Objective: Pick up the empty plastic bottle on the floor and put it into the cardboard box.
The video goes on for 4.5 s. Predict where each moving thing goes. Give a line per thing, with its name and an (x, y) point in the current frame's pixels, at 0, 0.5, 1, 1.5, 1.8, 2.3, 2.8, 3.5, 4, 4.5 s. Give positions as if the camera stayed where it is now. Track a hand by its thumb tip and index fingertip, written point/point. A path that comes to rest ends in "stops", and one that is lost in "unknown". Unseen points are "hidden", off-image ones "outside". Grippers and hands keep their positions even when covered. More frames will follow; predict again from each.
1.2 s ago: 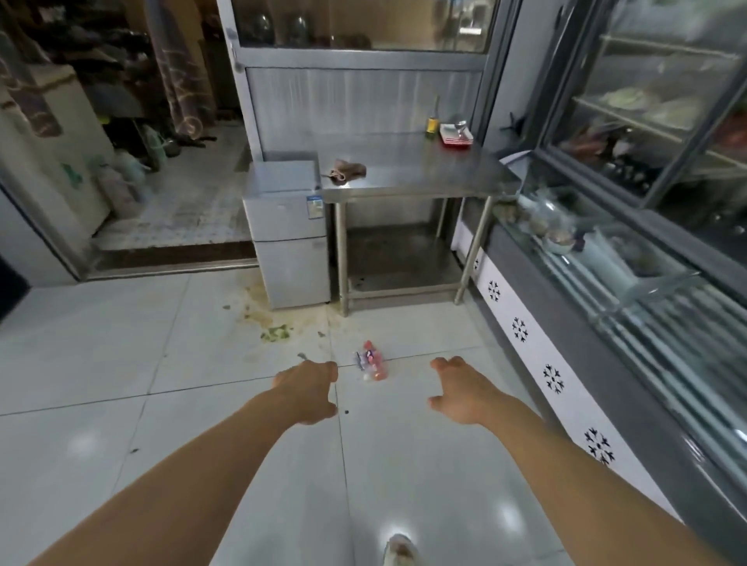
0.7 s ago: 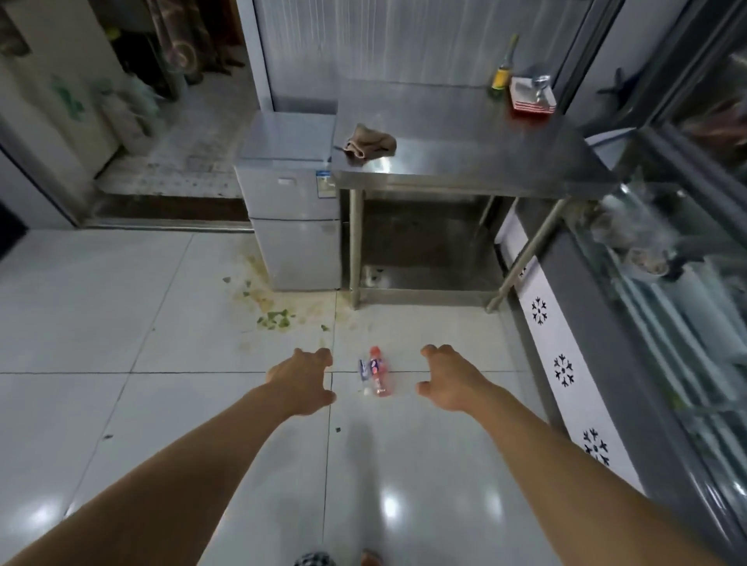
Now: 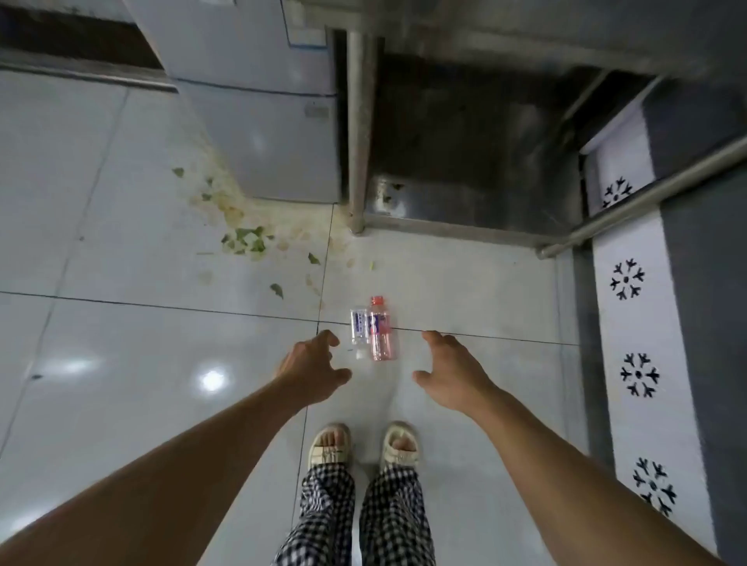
clear plastic bottle with blue and white label: (358, 331) (358, 331) (359, 328) (352, 316) (353, 280) (369, 188) (531, 199) hidden hidden hidden
pink plastic drink bottle: (381, 330) (381, 330) (379, 328) (396, 320) (408, 300) (498, 233) outside hidden hidden hidden
left hand: (353, 369)/(339, 338) (361, 340)/(347, 327) (369, 330)/(354, 328) (359, 327)/(340, 311) (361, 297)/(341, 275) (370, 220)/(345, 173) (519, 283)/(468, 150) unknown
right hand: (415, 368)/(424, 331) (385, 340)/(393, 327) (368, 336)/(381, 329) (387, 330)/(404, 318) (401, 312)/(420, 297) (482, 264)/(522, 219) outside unknown

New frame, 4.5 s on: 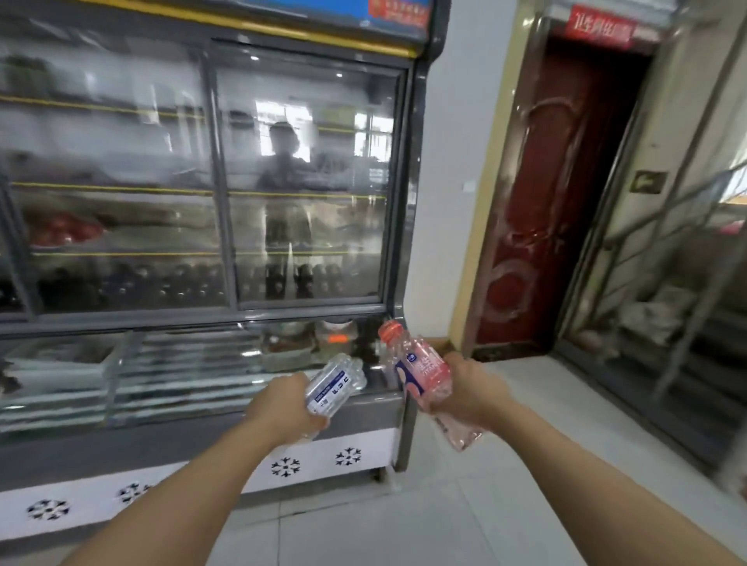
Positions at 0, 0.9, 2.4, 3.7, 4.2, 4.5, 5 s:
clear plastic bottle with blue and white label: (327, 394) (554, 312) (551, 262) (479, 281) (461, 296) (459, 316) (445, 366)
pink plastic drink bottle: (427, 382) (670, 315) (597, 260) (487, 265) (456, 285) (452, 306) (439, 352)
left hand: (326, 420)/(312, 396) (559, 324)/(545, 304) (559, 267)/(546, 259) (486, 279)/(475, 282) (466, 294)/(462, 300) (462, 312)/(459, 320) (446, 362)/(445, 370)
right hand: (417, 395)/(439, 367) (660, 328)/(680, 310) (594, 268)/(598, 259) (492, 269)/(484, 265) (463, 286)/(452, 285) (458, 306)/(449, 307) (445, 353)/(437, 353)

